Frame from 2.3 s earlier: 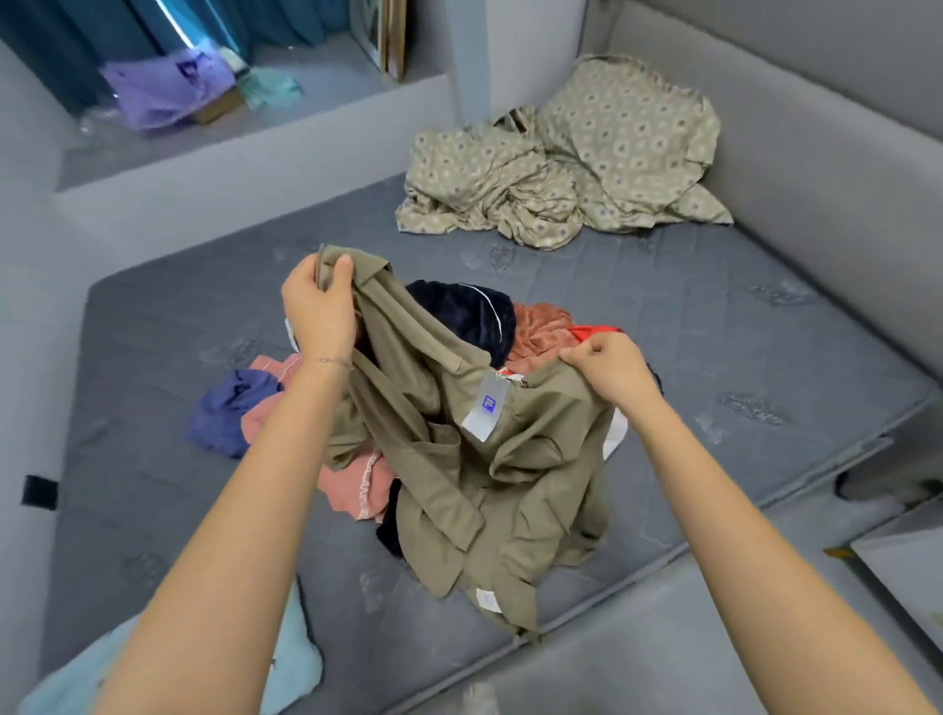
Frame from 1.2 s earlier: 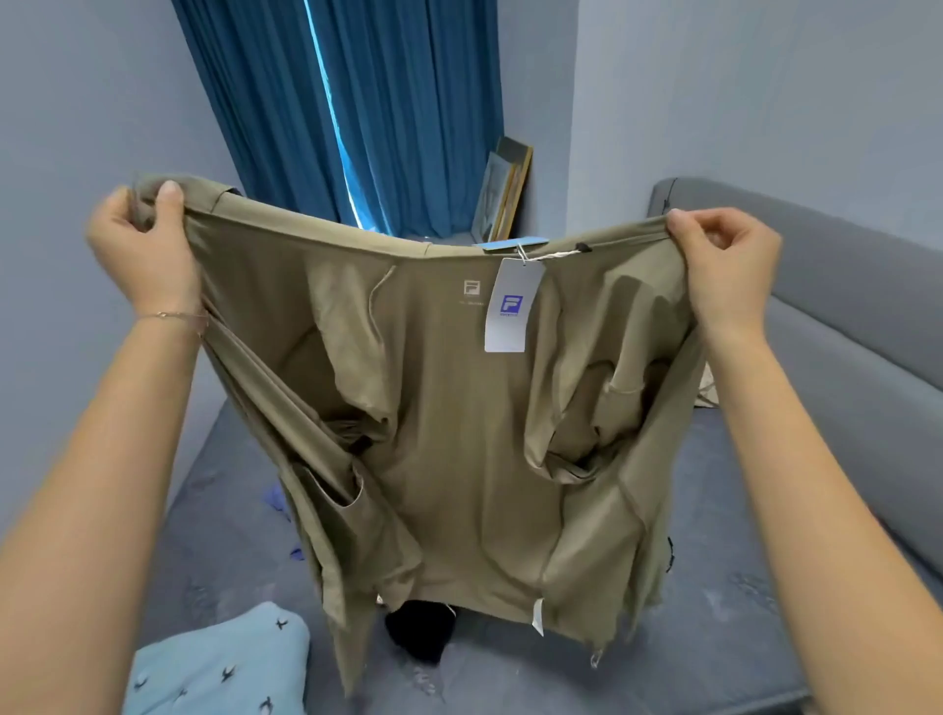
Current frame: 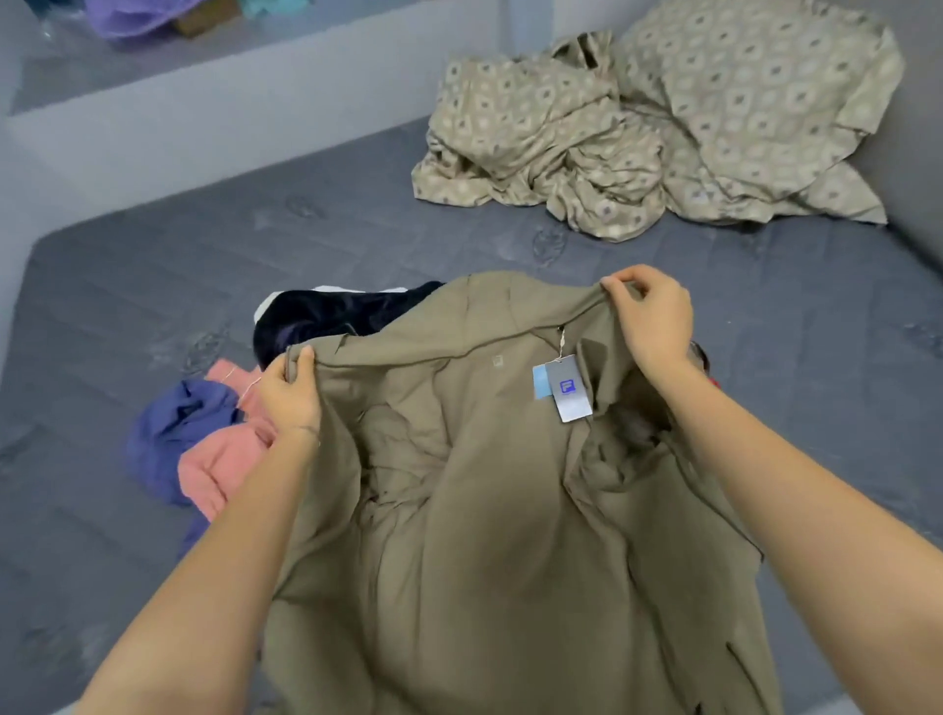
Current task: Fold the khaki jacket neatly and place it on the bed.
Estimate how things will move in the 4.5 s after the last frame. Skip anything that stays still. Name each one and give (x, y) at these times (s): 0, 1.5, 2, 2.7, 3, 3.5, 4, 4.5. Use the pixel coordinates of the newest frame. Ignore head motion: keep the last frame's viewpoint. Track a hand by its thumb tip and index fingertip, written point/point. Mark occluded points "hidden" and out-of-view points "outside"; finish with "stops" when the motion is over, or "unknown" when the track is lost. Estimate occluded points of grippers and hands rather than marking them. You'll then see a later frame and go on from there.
khaki hooded jacket: (501, 523) (509, 515) (505, 518) (518, 522) (514, 532) (482, 606) (508, 576) (523, 551)
left hand: (308, 351)/(293, 377) (299, 580)/(258, 566) (359, 592)/(351, 578) (369, 634)/(330, 610) (331, 649)/(329, 645) (329, 698)/(344, 670) (363, 705)/(356, 663) (438, 714)/(408, 707)
right hand: (609, 276)/(608, 286) (440, 583)/(453, 515) (375, 613)/(396, 585) (462, 565)/(471, 589) (444, 595)/(466, 573) outside/(361, 704) outside outside

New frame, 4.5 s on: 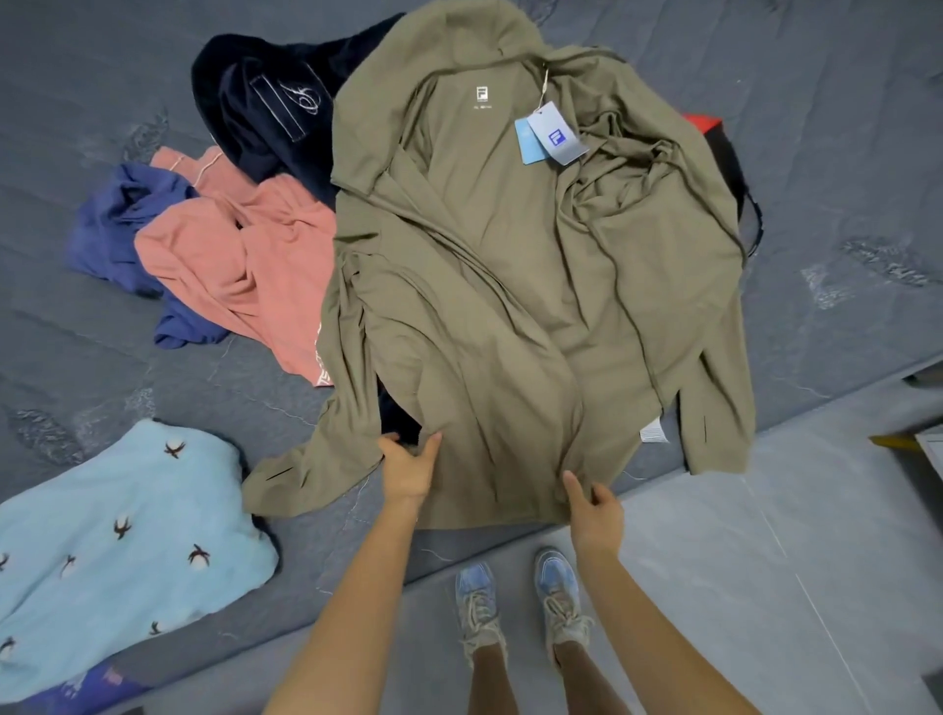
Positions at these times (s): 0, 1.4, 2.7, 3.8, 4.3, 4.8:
khaki hooded jacket: (516, 288) (522, 239) (596, 186) (523, 234) (530, 219) (510, 230)
left hand: (436, 439)/(407, 440) (527, 203)/(513, 165) (704, 126)/(681, 119) (539, 145)/(516, 143) (525, 69)/(521, 86) (451, 139)/(429, 138)
right hand: (568, 472)/(571, 502) (576, 226)/(606, 188) (760, 171)/(762, 181) (645, 210)/(664, 187) (721, 163)/(718, 181) (701, 173)/(729, 154)

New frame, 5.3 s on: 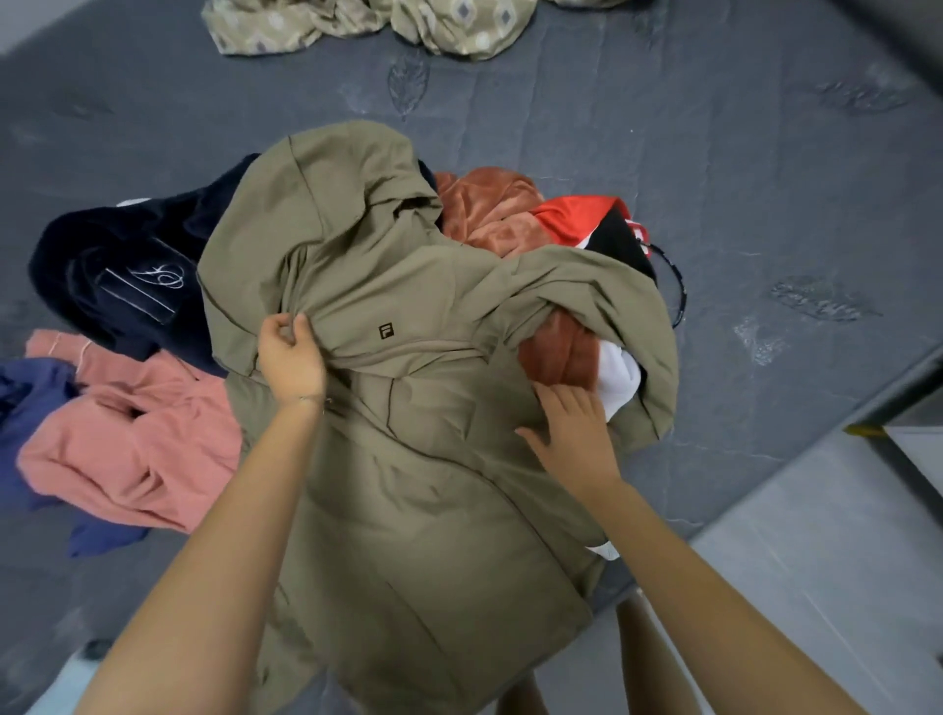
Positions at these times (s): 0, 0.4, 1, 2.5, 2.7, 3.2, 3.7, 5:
khaki hooded jacket: (413, 413) (406, 429) (409, 434) (426, 444) (419, 441) (436, 440) (420, 423) (419, 393)
left hand: (294, 317)/(301, 326) (293, 347)/(300, 363) (305, 348)/(300, 346) (327, 355)/(328, 357) (324, 346)/(327, 343) (359, 243)/(375, 230) (279, 332)/(279, 325) (544, 261)/(533, 234)
right hand: (520, 430)/(540, 390) (480, 528)/(500, 508) (559, 517)/(588, 540) (586, 544)/(596, 526) (574, 538)/(585, 527) (695, 509)/(692, 518) (667, 463)/(665, 467) (652, 325)/(653, 337)

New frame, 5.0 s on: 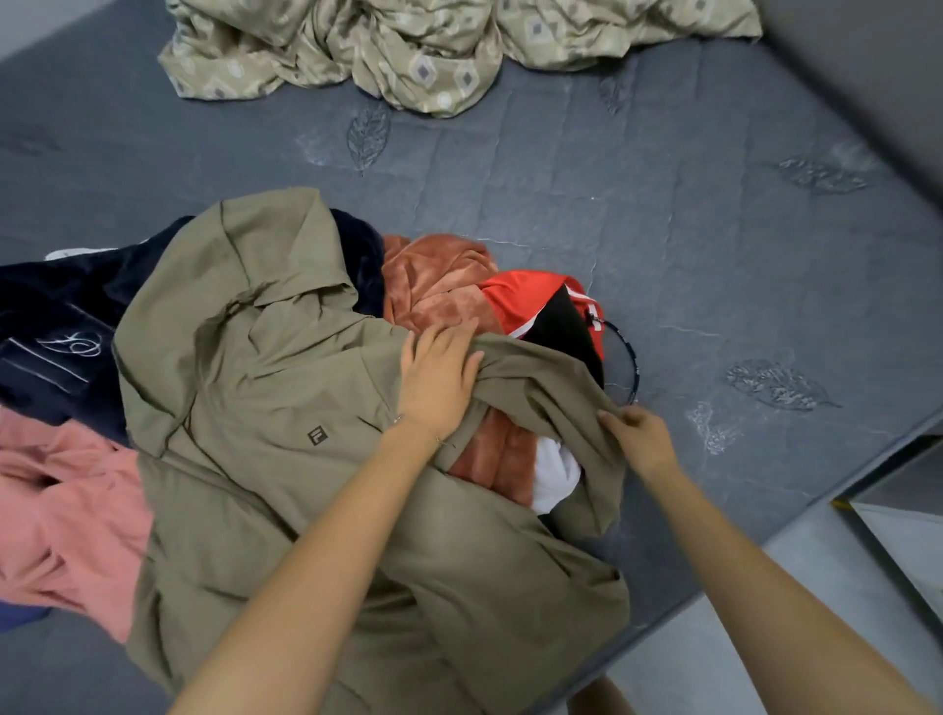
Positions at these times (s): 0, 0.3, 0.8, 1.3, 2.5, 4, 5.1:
khaki hooded jacket: (339, 486) (343, 466) (349, 459) (371, 429) (426, 405) (309, 518) (311, 523)
left hand: (478, 352)/(470, 319) (459, 323)/(458, 333) (489, 310)/(487, 290) (638, 302)/(617, 282) (683, 279)/(650, 257) (128, 608)/(134, 606) outside
right hand: (597, 413)/(599, 425) (658, 326)/(700, 349) (659, 282)/(664, 276) (702, 310)/(719, 297) (703, 247)/(706, 250) (311, 456)/(331, 399) outside/(135, 714)

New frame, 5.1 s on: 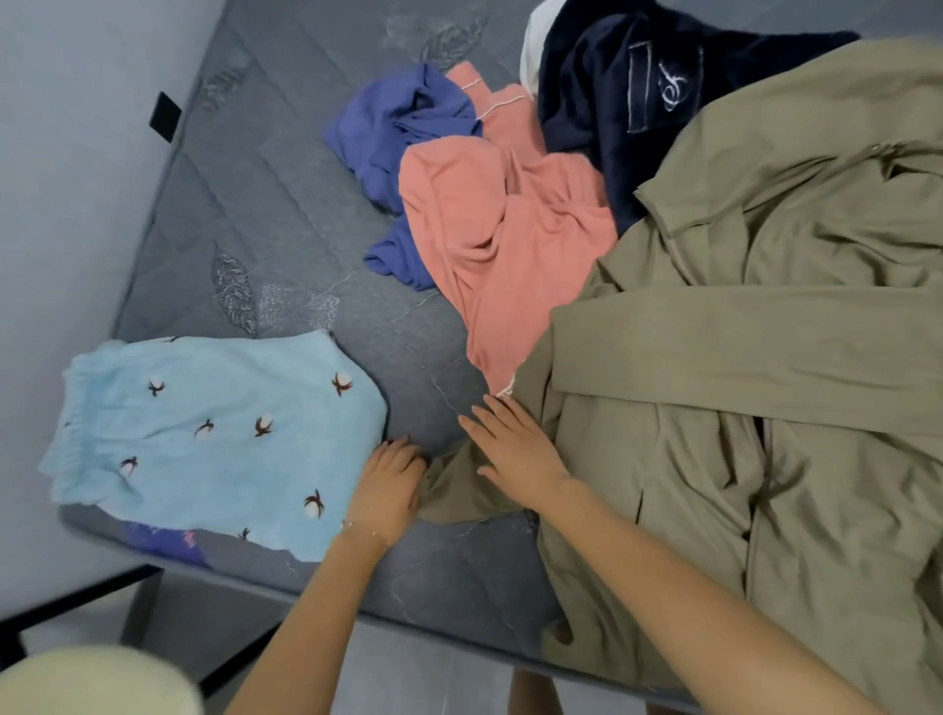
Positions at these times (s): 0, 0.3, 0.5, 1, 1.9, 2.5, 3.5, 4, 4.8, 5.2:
khaki hooded jacket: (759, 398) (738, 393) (736, 393) (718, 389) (788, 368) (838, 375) (826, 385) (823, 393) (775, 414) (797, 415)
left hand: (421, 482)/(418, 479) (389, 440)/(387, 443) (321, 414)/(316, 434) (131, 358)/(123, 369) (489, 269)/(488, 275) (713, 270)/(733, 260) (676, 282)/(637, 269) (740, 351)/(728, 301) (598, 607)/(571, 544) (590, 620)/(588, 645)
right hand: (483, 475)/(468, 415) (482, 425)/(485, 413) (460, 377)/(467, 373) (519, 335)/(553, 291) (524, 258)/(521, 263) (736, 298)/(739, 296) outside (941, 381)/outside (873, 679)/outside (919, 708)/(929, 702)

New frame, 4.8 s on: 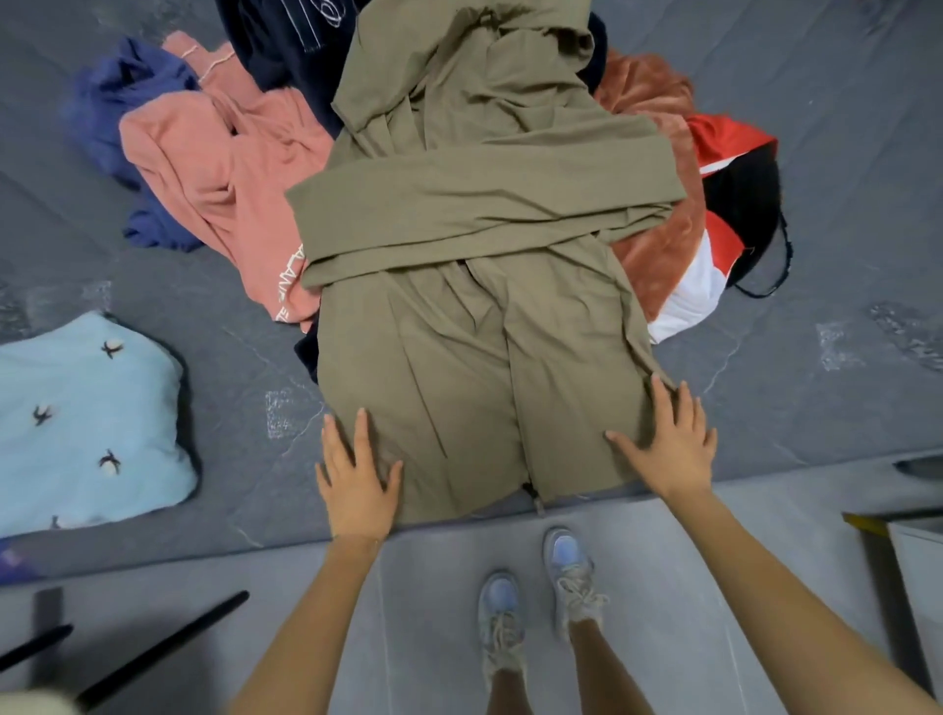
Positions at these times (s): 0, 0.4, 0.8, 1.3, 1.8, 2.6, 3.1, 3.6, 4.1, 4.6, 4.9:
khaki hooded jacket: (479, 251) (487, 244) (501, 198) (461, 130) (466, 135) (478, 142) (479, 149) (480, 145) (484, 155) (486, 147) (494, 165)
left hand: (399, 461)/(358, 415) (388, 470)/(387, 488) (379, 332)/(369, 358) (273, 94)/(241, 105) (286, 126)/(286, 114) (310, 197)/(308, 210) (276, 246)/(282, 250) (431, 172)/(417, 127) (414, 80)/(408, 98) (412, 66)/(410, 32) outside
right hand: (609, 431)/(658, 378) (643, 439)/(651, 434) (615, 294)/(651, 282) (629, 55)/(653, 46) (619, 40)/(628, 41) (622, 146)/(642, 158) (670, 184)/(683, 220) (531, 156)/(554, 114) (581, 93)/(595, 97) (564, 10)/(598, 2) outside

